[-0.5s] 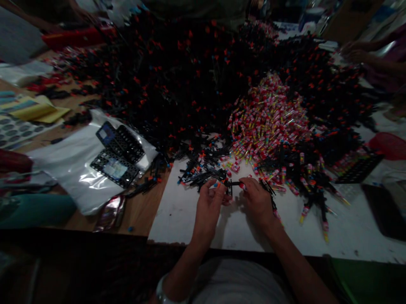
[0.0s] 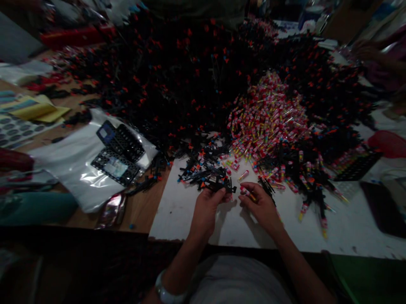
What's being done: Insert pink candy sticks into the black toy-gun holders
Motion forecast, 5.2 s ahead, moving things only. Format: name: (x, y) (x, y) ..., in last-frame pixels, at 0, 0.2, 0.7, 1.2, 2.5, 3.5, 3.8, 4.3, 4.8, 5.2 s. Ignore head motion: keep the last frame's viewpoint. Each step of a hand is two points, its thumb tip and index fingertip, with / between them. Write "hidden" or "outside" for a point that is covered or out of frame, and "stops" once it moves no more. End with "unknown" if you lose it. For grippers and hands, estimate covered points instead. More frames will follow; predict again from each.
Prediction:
black toy gun: (220, 186) (221, 186) (223, 187) (224, 187) (223, 189) (255, 171) hidden hidden hidden hidden
pink candy stick: (247, 193) (242, 192) (243, 189) (244, 190) (240, 193) (273, 182) hidden hidden hidden hidden
pink candy stick: hidden hidden hidden hidden hidden hidden hidden (235, 179) (242, 186) (239, 186)
left hand: (227, 189)/(227, 189) (228, 189)/(229, 189) (231, 190)/(232, 189) (232, 189)/(231, 189) (238, 193)/(232, 191) (229, 183)/(231, 183) (214, 178)/(220, 169) (218, 171)/(219, 170) (228, 181)/(225, 181) (229, 181)/(227, 181)
right hand: (241, 196)/(240, 185) (244, 193)/(240, 188) (246, 189)/(241, 186) (247, 192)/(243, 189) (245, 196)/(240, 193) (267, 186)/(271, 179) (242, 175)/(243, 171) (236, 184)/(235, 181) (243, 189)/(238, 184) (243, 190)/(236, 185)

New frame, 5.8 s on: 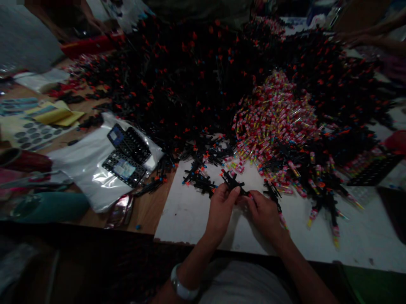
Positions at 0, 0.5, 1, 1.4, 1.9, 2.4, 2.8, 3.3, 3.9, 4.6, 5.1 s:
black toy gun: hidden hidden hidden hidden (209, 171) (219, 184) (221, 186) (221, 187) (225, 187) hidden hidden
black toy gun: hidden hidden hidden hidden hidden hidden hidden hidden hidden (213, 172) (218, 183)
pink candy stick: hidden hidden hidden hidden (236, 181) (239, 197) (248, 192) (248, 193) (248, 202) hidden hidden
pink candy stick: hidden hidden hidden hidden hidden hidden hidden hidden hidden (241, 175) (241, 186)
left hand: (237, 187)/(237, 188) (198, 169)/(205, 161) (199, 169)/(205, 162) (199, 168)/(202, 159) (215, 173)/(213, 171) (233, 187)/(233, 188) (235, 188)/(233, 188) (235, 188)/(234, 188) (238, 188)/(237, 190) (212, 176)/(214, 172) (228, 186)/(228, 184)
right hand: (250, 195)/(250, 194) (241, 171)/(232, 163) (235, 174)/(225, 171) (234, 170)/(232, 170) (229, 188)/(230, 185) (240, 197)/(236, 195) (247, 194)/(244, 194) (246, 196)/(244, 194) (245, 201)/(243, 198) (234, 181)/(232, 176) (236, 186)/(236, 190)

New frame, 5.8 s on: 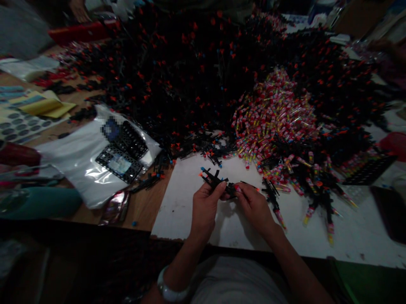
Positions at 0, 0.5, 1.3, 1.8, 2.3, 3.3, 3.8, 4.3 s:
black toy gun: hidden hidden (229, 172) (209, 181) (218, 186) (253, 172) hidden hidden
pink candy stick: hidden hidden hidden (249, 189) (243, 190) (273, 180) hidden hidden
left hand: (226, 183)/(226, 185) (231, 185)/(232, 185) (224, 176)/(217, 162) (223, 181)/(221, 180) (231, 186)/(228, 186) (232, 178)/(233, 174) (234, 195)/(234, 184) (222, 192)/(224, 181)
right hand: (237, 193)/(232, 188) (236, 198)/(234, 194) (242, 170)/(241, 174) (245, 194)/(241, 182) (242, 194)/(237, 182) (265, 183)/(276, 168) (247, 166)/(243, 164) (247, 160)/(242, 158)

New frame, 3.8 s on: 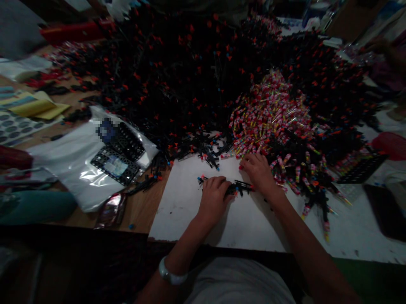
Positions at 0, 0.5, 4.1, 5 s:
pink candy stick: hidden hidden (249, 189) (241, 194)
left hand: (232, 196)/(231, 184) (220, 193)/(222, 182) unknown
right hand: (244, 167)/(241, 165) (244, 160)/(240, 159) (240, 185)/(238, 184) (241, 196)/(238, 192)

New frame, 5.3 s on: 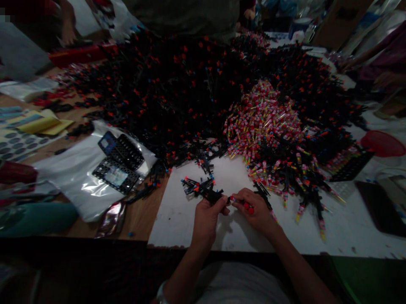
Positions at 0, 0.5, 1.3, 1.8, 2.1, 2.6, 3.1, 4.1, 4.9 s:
black toy gun: (213, 195) (218, 192) (234, 168) stops
black toy gun: hidden hidden (202, 186) (210, 189) (210, 191) (210, 192) (209, 192) hidden hidden
pink candy stick: (233, 199) (236, 202) (238, 182) stops
pink candy stick: hidden hidden (229, 197) (233, 194) (232, 197) (234, 200) (233, 204) hidden hidden
pink candy stick: hidden hidden hidden hidden hidden hidden hidden (223, 199) (232, 197)
left hand: (227, 197)/(226, 200) (232, 195)/(230, 197) (206, 185)/(206, 184) (217, 190)/(215, 189) (217, 191)/(215, 191) (217, 193)/(216, 193) (216, 192)/(215, 193) (201, 198)/(200, 196) (216, 193)/(215, 191)
right hand: (235, 204)/(231, 200) (231, 204)/(232, 206) (227, 200)/(224, 191) (232, 198)/(230, 194) (231, 200)/(228, 196) (227, 205)/(228, 196) (228, 204)/(227, 196) (218, 198)/(218, 196) (231, 200)/(226, 196)

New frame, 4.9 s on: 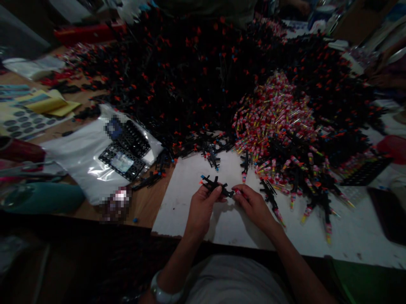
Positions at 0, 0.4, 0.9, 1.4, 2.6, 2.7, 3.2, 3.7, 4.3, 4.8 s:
black toy gun: (216, 187) (216, 187) (216, 188) (213, 187) (216, 186) (216, 186) (216, 187) (215, 189) (217, 190) (226, 183)
pink candy stick: (238, 193) (237, 193) (239, 195) (236, 194) (236, 193) (236, 193) (237, 194) (237, 193) (239, 195) (249, 197)
left hand: (222, 187)/(221, 185) (223, 188)/(222, 186) (221, 188)/(220, 187) (228, 192)/(222, 188) (229, 192)/(223, 186) (230, 192)/(225, 187) (230, 192)/(224, 187) (230, 192)/(223, 187) (231, 192)/(227, 188) (232, 186)/(234, 186)
right hand: (236, 196)/(232, 191) (236, 196)/(231, 190) (236, 198)/(234, 192) (234, 197)/(232, 193) (234, 197)/(232, 193) (235, 197)/(233, 192) (235, 197)/(233, 193) (235, 196)/(233, 192) (232, 200)/(233, 193) (242, 193)/(243, 188)

